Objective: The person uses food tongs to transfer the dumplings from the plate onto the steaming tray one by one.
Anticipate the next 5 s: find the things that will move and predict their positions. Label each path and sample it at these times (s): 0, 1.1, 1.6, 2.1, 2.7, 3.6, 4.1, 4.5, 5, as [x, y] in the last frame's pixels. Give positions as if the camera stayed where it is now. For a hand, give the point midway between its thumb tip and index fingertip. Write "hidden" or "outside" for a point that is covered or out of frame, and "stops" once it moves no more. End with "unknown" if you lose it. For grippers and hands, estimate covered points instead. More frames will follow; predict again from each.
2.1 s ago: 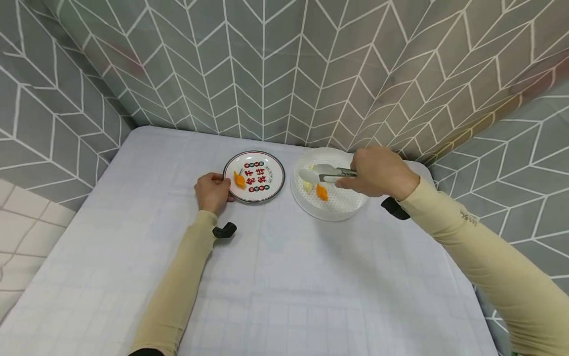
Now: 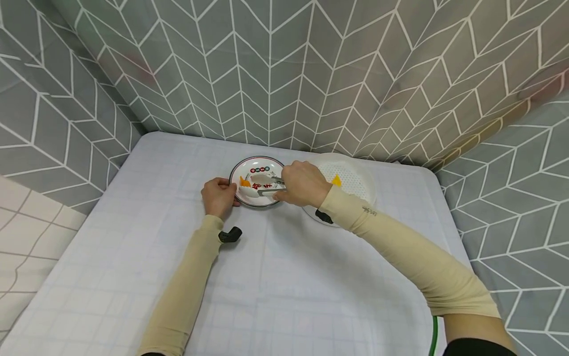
metal food tongs with white tips: [269, 187] [276, 180] [297, 169] [341, 167] [368, 185] [363, 199] [364, 201] [364, 192] [323, 187]
orange dumpling: [245, 183] [255, 177] [275, 164] [317, 160] [341, 178] [340, 194] [340, 196] [341, 201] [341, 201]
right hand: [281, 194] [288, 191] [312, 183] [358, 180] [383, 198] [379, 213] [382, 214] [384, 209] [335, 200]

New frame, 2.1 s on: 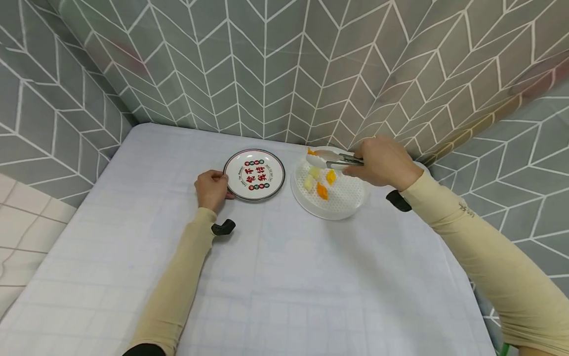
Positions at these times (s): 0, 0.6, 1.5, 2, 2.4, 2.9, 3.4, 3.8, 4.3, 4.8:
metal food tongs with white tips: [336, 160] [363, 179] [358, 193] [359, 195] [359, 185] [318, 180] [274, 192] [267, 193] [267, 196] [270, 198]
orange dumpling: [312, 153] [336, 172] [335, 188] [335, 189] [336, 195] stops
right hand: [353, 174] [378, 192] [373, 206] [376, 208] [378, 203] [330, 193] [286, 208] [278, 211] stops

